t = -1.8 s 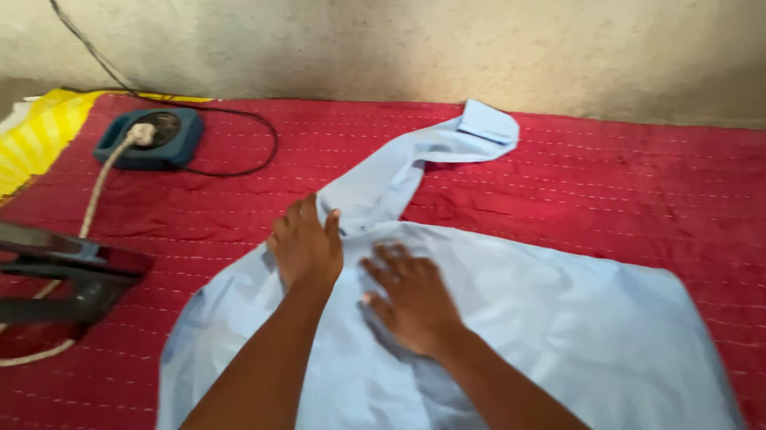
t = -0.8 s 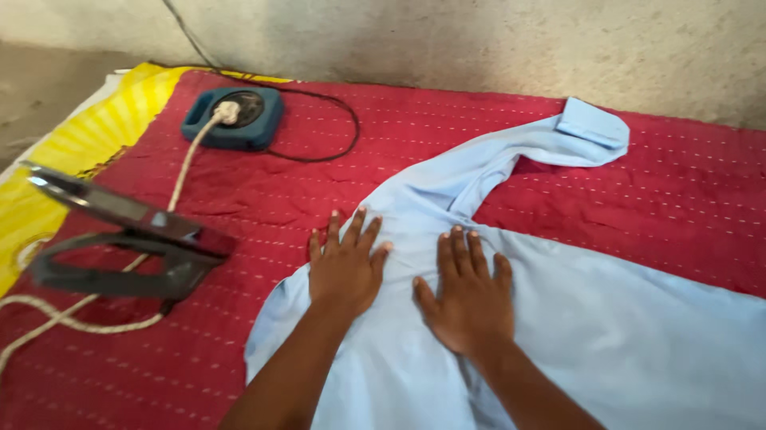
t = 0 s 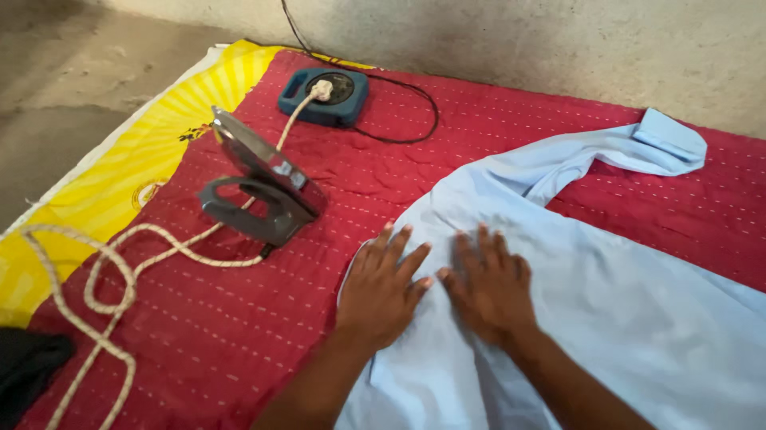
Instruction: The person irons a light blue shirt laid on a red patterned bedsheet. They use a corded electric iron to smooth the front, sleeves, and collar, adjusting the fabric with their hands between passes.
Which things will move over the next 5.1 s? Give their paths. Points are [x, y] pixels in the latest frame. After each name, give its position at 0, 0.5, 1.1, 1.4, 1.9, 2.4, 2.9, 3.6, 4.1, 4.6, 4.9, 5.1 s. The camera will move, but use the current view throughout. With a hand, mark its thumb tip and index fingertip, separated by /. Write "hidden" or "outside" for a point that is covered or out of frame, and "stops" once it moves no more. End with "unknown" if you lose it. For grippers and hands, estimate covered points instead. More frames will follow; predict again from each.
grey and chrome corded iron: [263, 189] [263, 189] [283, 144] [305, 186] [450, 346] [438, 374] [449, 376] [421, 394] [442, 386] [413, 380] [413, 408] [426, 408]
light blue shirt: [551, 305] [517, 309] [491, 305] [491, 305] [575, 383] [568, 345] [563, 331] [534, 329] [540, 344] [536, 341] [539, 356] [539, 356]
left hand: [427, 281]/[424, 243] [317, 294]/[303, 268] [202, 213]/[175, 203] [259, 256]/[266, 255] [378, 349]/[352, 340] [354, 341]/[352, 347] [350, 287]/[352, 294] [325, 291]/[333, 315] [342, 309]/[343, 314] [322, 312]/[326, 332] [321, 345]/[331, 364] [372, 391]/[357, 416]
right hand: [444, 275]/[463, 232] [353, 278]/[368, 253] [259, 180]/[298, 161] [296, 170]/[337, 162] [432, 284]/[471, 295] [420, 331]/[448, 320] [432, 330]/[463, 324] [395, 373]/[430, 354] [409, 323]/[459, 335] [376, 333]/[429, 335] [380, 376]/[430, 369] [393, 362]/[439, 354]

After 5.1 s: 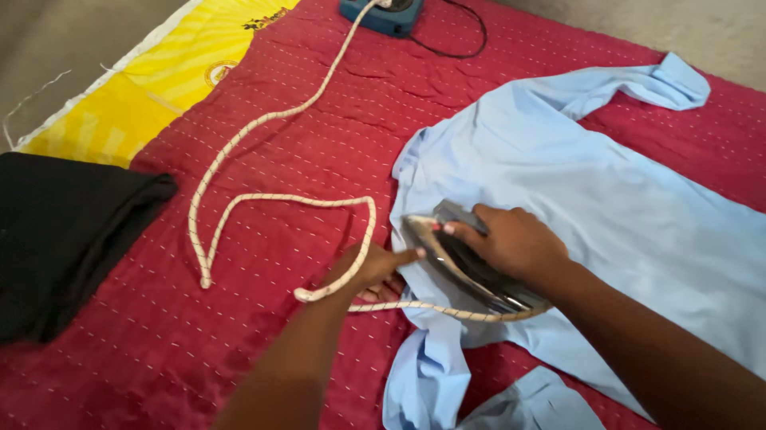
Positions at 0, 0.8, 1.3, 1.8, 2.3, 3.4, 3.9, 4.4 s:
grey and chrome corded iron: [469, 263] [466, 277] [457, 265] [456, 284] [520, 276] [585, 323] [614, 330] [660, 356]
light blue shirt: [574, 229] [569, 234] [570, 232] [578, 254] stops
left hand: [419, 256]/[397, 280] [381, 253]/[372, 268] [372, 253]/[367, 265] [365, 214]/[364, 203] [401, 239]/[382, 224] [484, 256]/[468, 221] [480, 264]/[463, 227] [568, 291]/[551, 249]
right hand: [449, 227]/[479, 233] [445, 244]/[477, 251] [429, 229]/[463, 236] [435, 251]/[467, 255] [510, 225]/[537, 246] [590, 283]/[610, 302] [626, 280]/[644, 309] [678, 304]/[692, 337]

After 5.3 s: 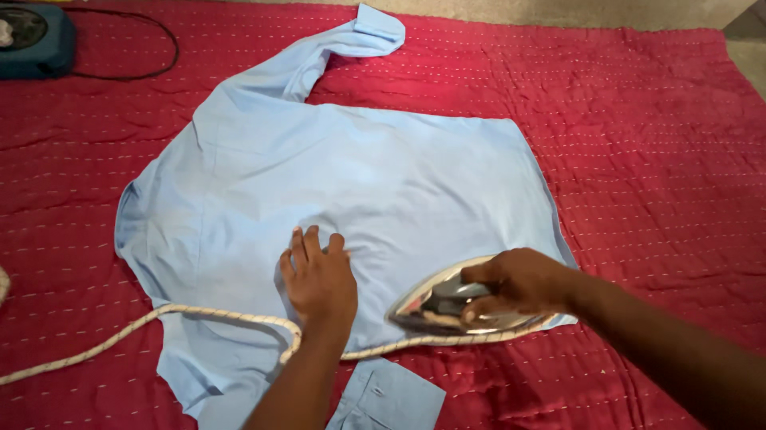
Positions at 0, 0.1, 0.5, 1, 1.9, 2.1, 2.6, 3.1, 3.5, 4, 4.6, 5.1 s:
grey and chrome corded iron: [467, 301] [463, 309] [461, 304] [478, 276] [534, 241] [557, 223] [505, 212] [516, 217] [492, 169] [491, 174] [506, 173] [466, 162]
left hand: [344, 254]/[334, 242] [339, 254]/[336, 247] [363, 237]/[358, 227] [387, 222]/[376, 214] [414, 215]/[404, 201] [412, 207]/[404, 192] [436, 208]/[418, 186] [428, 194]/[415, 170] [417, 160]/[403, 142] [409, 161]/[382, 127] [415, 170]/[426, 136] [379, 152]/[356, 122]
right hand: [469, 319]/[464, 289] [457, 321]/[463, 293] [446, 298]/[467, 283] [472, 279]/[483, 258] [533, 202]/[543, 230] [564, 175]/[561, 207] [506, 168]/[522, 188] [513, 176]/[525, 202] [495, 121]/[506, 144] [489, 129]/[504, 155] [508, 126]/[521, 149] [451, 140]/[460, 146]

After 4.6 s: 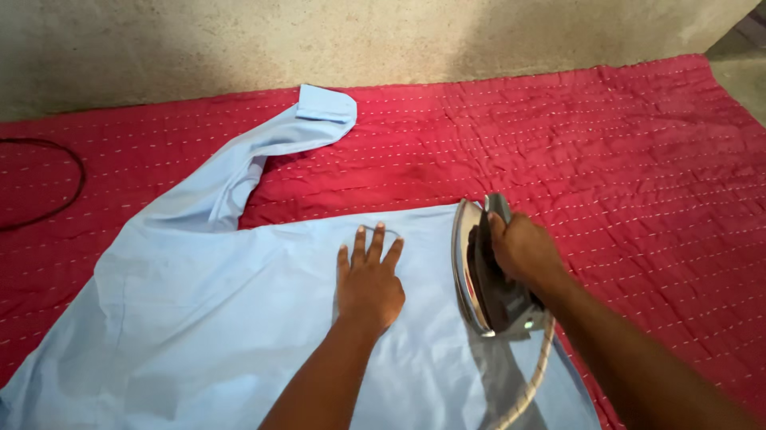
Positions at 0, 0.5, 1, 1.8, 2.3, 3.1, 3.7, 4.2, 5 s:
grey and chrome corded iron: [497, 268] [445, 275] [439, 229] [312, 246] [247, 253] [172, 279] [163, 298] [190, 296] [164, 298]
light blue shirt: [293, 334] [293, 334] [308, 320] [304, 308] [307, 303] [294, 309] [279, 311] [275, 318] [269, 325]
left hand: [386, 279]/[397, 233] [343, 259]/[314, 223] [232, 236]/[244, 221] [174, 227]/[149, 187] [149, 251]/[141, 259] [131, 295]/[122, 318] [108, 304]/[100, 335] [134, 301]/[98, 301] [90, 303]/[100, 326]
right hand: [491, 214]/[511, 235] [422, 255]/[437, 250] [418, 202]/[439, 207] [283, 216]/[322, 227] [211, 207]/[255, 226] [126, 246]/[193, 251] [120, 268]/[189, 270] [143, 246]/[213, 265] [112, 257]/[184, 267]

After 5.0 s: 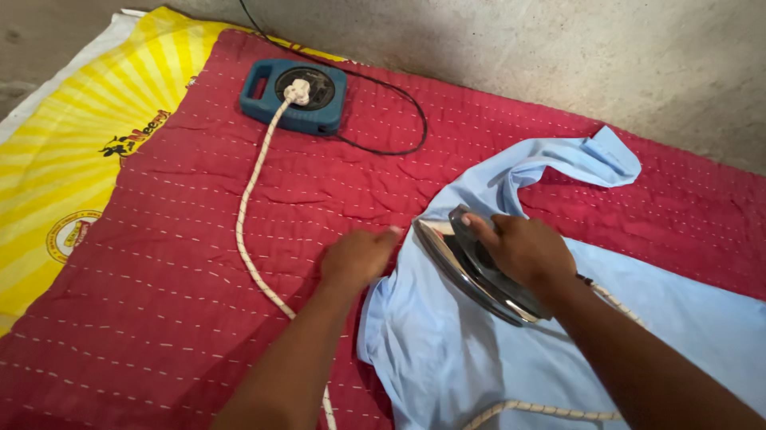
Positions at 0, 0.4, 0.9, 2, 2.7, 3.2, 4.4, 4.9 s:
grey and chrome corded iron: [481, 265] [515, 293] [505, 291] [579, 337] [644, 380] [704, 360] [732, 417] outside
light blue shirt: [539, 325] [542, 331] [534, 328] [526, 342] stops
left hand: [394, 238]/[378, 256] [397, 260]/[381, 271] [375, 252]/[367, 257] [492, 255]/[478, 219] [541, 275]/[523, 237] [571, 298]/[554, 260] outside outside
right hand: [470, 218]/[493, 246] [505, 255]/[529, 280] [496, 254]/[517, 276] [582, 298]/[602, 307] [657, 336]/[678, 353] [727, 318]/[754, 331] [745, 378]/[759, 376] outside

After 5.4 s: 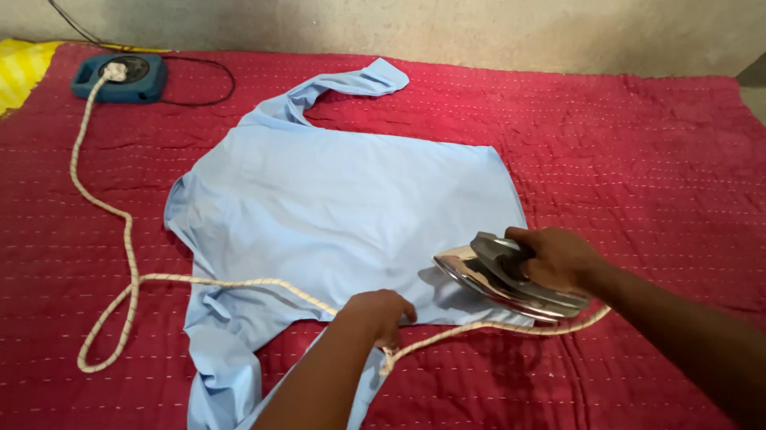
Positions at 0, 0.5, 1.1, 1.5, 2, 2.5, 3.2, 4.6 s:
grey and chrome corded iron: [509, 277] [494, 300] [459, 299] [419, 303] [369, 301] [334, 300] [272, 296] [234, 205]
light blue shirt: [353, 221] [353, 221] [353, 221] [353, 221] [353, 221] [353, 221] [347, 222] [327, 238]
left hand: [387, 355]/[408, 319] [351, 332]/[361, 295] [328, 299]/[316, 291] [301, 293]/[264, 268] [279, 292]/[237, 269] [208, 299]/[159, 293] [162, 294]/[172, 306] outside
right hand: [516, 268]/[508, 248] [510, 300]/[486, 282] [472, 286]/[461, 273] [427, 290]/[419, 278] [376, 287]/[374, 280] [340, 284]/[340, 278] [279, 279]/[281, 271] [251, 176]/[257, 180]

